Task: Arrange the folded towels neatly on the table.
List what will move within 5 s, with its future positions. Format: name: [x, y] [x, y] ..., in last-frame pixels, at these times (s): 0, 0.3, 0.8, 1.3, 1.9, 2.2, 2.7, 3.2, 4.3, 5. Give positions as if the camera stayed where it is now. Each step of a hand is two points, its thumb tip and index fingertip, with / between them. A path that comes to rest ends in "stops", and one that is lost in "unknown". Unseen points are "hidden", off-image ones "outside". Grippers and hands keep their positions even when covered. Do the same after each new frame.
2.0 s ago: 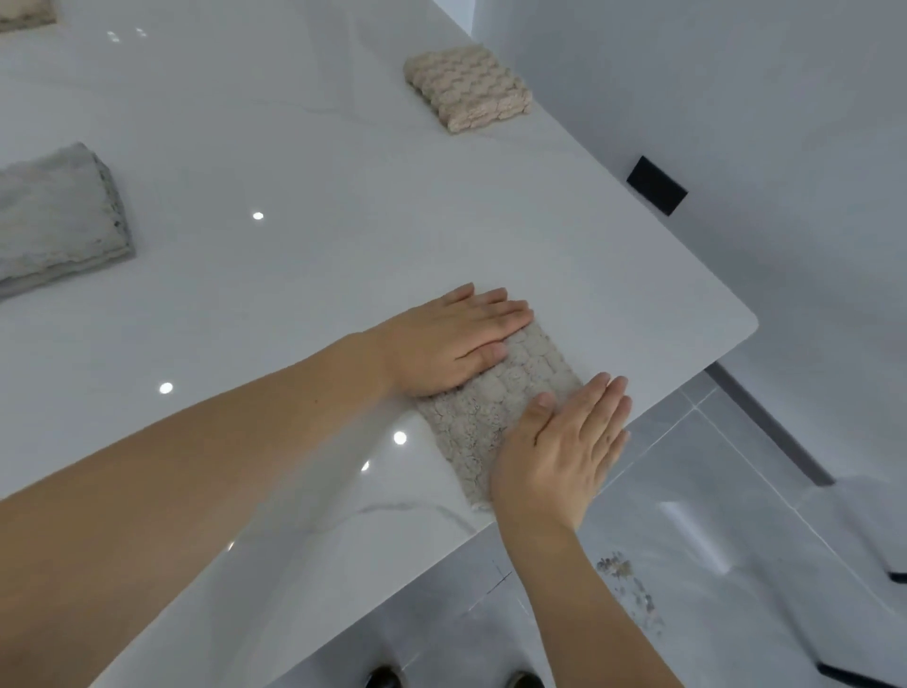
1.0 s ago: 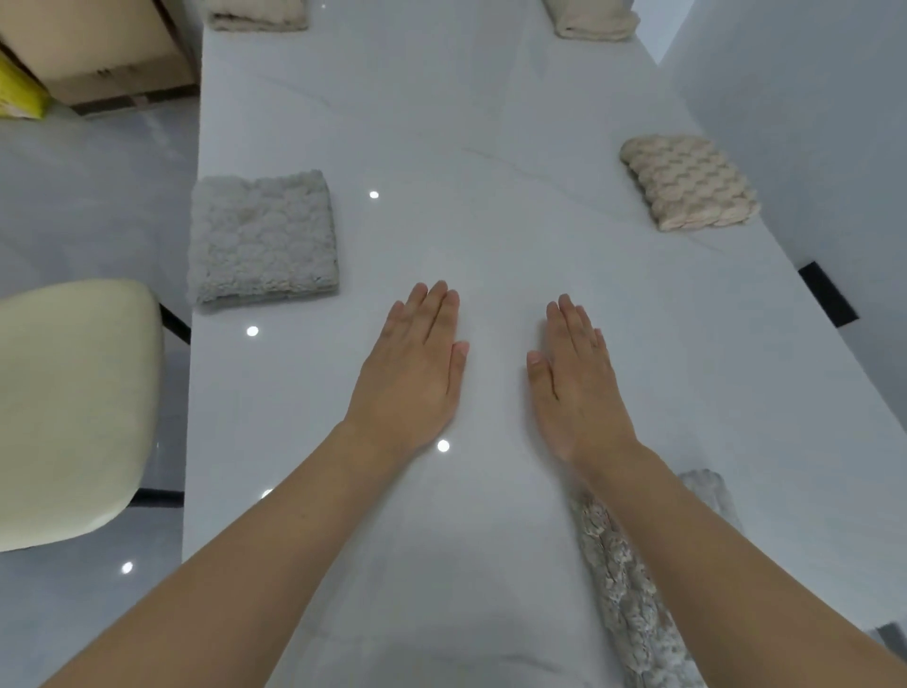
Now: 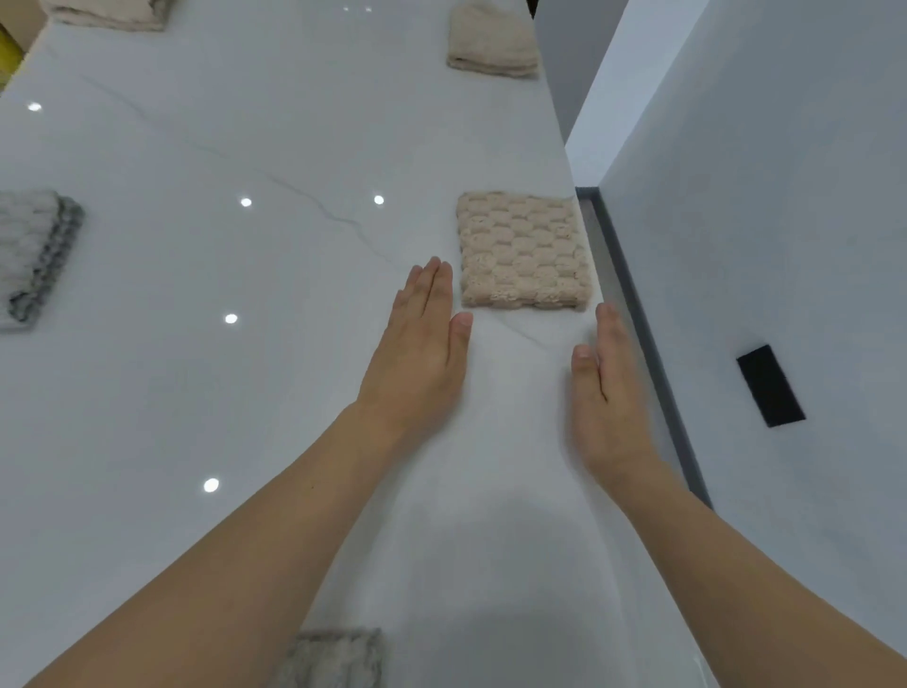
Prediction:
beige bumpy folded towel: [523, 251] [530, 252] [516, 264] [519, 268] [516, 246] [505, 260] [513, 275] stops
cream folded towel: [493, 40] [493, 40] [493, 40] [493, 40] [493, 40] [493, 40] [493, 40] [493, 40] [491, 69] [490, 51]
left hand: [460, 313]/[441, 266] [495, 236]/[466, 205] [503, 226]/[481, 196] [505, 221]/[480, 195] [517, 243]/[461, 250] [519, 252]/[462, 262] [492, 149]/[443, 131] [485, 72]/[449, 58] [476, 21]/[456, 12] [484, 29]/[446, 38]
right hand: [584, 348]/[604, 304] [613, 254]/[617, 227] [552, 236]/[551, 198] [560, 235]/[553, 198] [515, 185]/[475, 175] [512, 212]/[465, 202] [545, 122]/[523, 97] [557, 63]/[558, 30] [514, 20]/[505, 7] [483, 2]/outside

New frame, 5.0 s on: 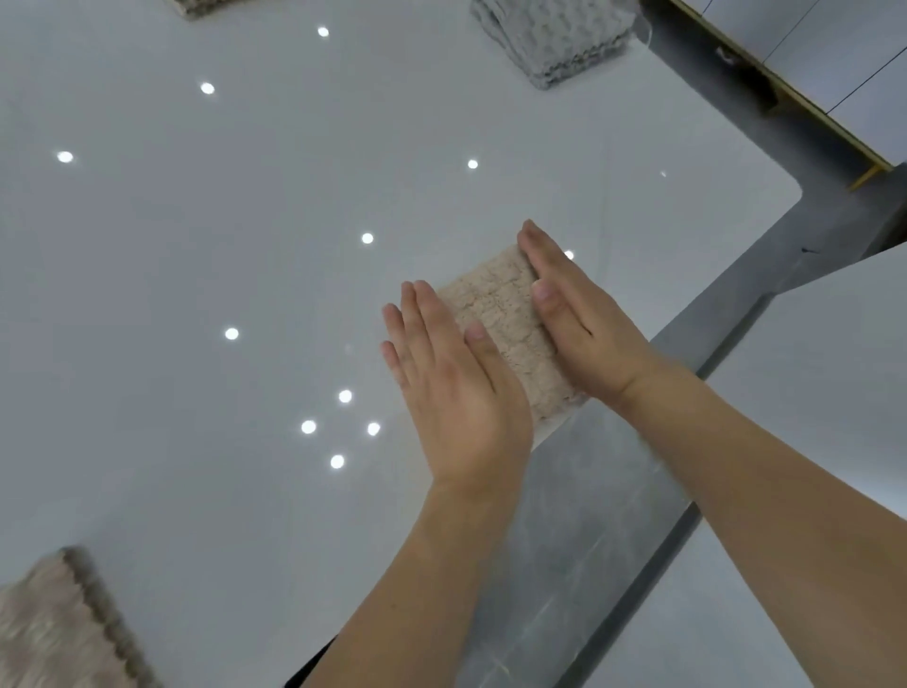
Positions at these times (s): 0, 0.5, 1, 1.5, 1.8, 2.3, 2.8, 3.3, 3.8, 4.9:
left hand: [462, 328]/[413, 286] [468, 343]/[411, 291] [469, 241]/[436, 192] [494, 191]/[449, 147] [509, 161]/[464, 122] [694, 123]/[671, 73] outside outside outside outside
right hand: [535, 281]/[525, 234] [544, 298]/[540, 244] [576, 273]/[579, 220] [583, 230]/[569, 182] [600, 196]/[586, 151] [767, 159]/[768, 116] outside outside outside outside

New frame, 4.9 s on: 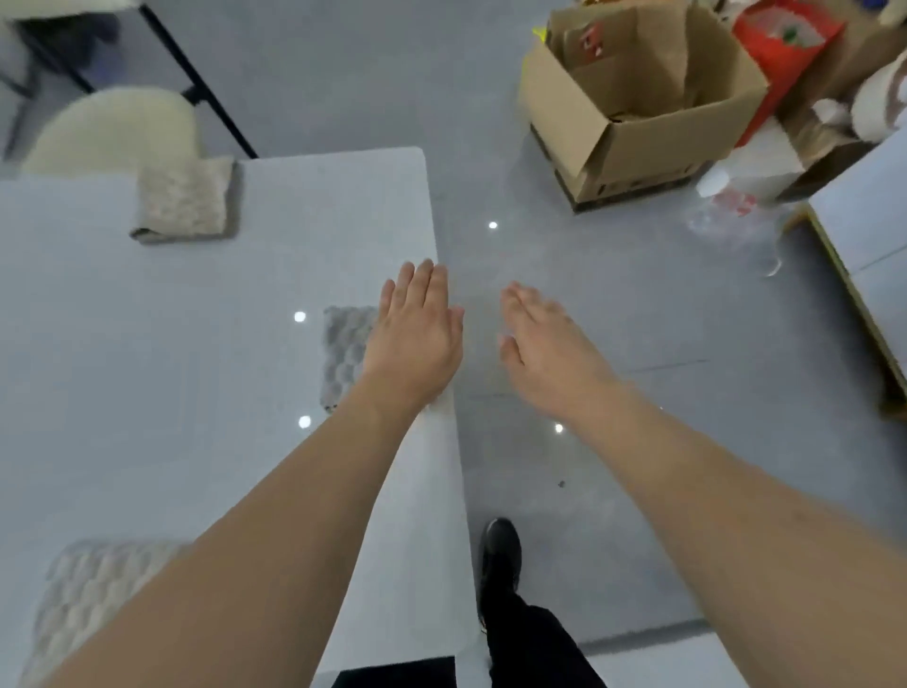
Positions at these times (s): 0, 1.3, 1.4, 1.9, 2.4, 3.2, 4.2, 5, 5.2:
gray folded towel: [357, 355] [383, 358] [384, 359] [384, 355] [386, 358] stops
left hand: [450, 306]/[433, 265] [349, 365]/[310, 383] [356, 371]/[317, 389] [315, 359]/[287, 347] [341, 334]/[324, 306] [297, 287]/[247, 288] [225, 208]/[190, 227] [172, 220]/[142, 239] [172, 227]/[138, 242]
right hand: [505, 332]/[508, 286] [360, 335]/[324, 323] [362, 335]/[326, 324] [384, 314]/[366, 279] [379, 352]/[369, 304] [370, 266]/[331, 247] [245, 146]/[203, 136] [183, 176]/[143, 180] [188, 172]/[149, 180]

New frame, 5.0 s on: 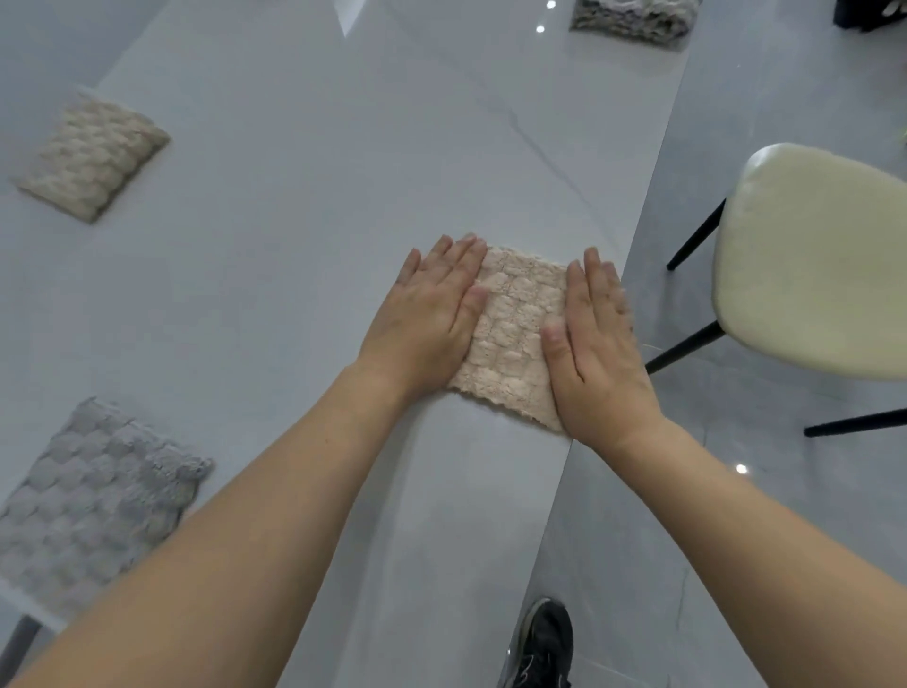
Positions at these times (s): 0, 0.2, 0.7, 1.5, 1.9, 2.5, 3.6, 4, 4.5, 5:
cream folded towel: [513, 335] [516, 337] [513, 337] [516, 336] [540, 318] stops
gray folded towel: [633, 17] [633, 17] [633, 17] [633, 17] [633, 17] [633, 17] [629, 6] [613, 39] [623, 25] [618, 41]
left hand: [478, 286]/[477, 243] [473, 284]/[474, 237] [414, 351]/[371, 335] [494, 357]/[421, 343] [470, 273]/[408, 255] [584, 113]/[521, 102] outside [632, 2]/[568, 16] outside outside
right hand: [556, 321]/[578, 263] [568, 330]/[586, 272] [526, 252]/[490, 215] [528, 285]/[487, 243] [545, 232]/[509, 186] [652, 96]/[621, 56] outside outside outside outside

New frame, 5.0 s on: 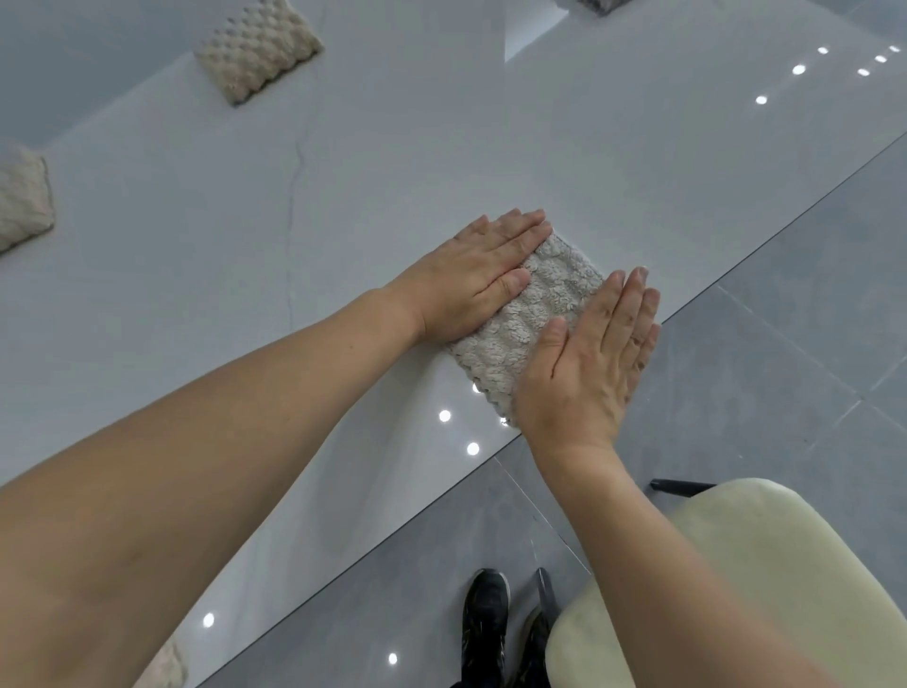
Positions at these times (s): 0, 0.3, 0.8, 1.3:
left hand: [522, 270]/[542, 222] [517, 266]/[536, 219] [512, 262]/[527, 214] [457, 263]/[454, 222]
right hand: [567, 319]/[631, 277] [572, 326]/[633, 282] [584, 339]/[633, 291] [572, 299]/[610, 240]

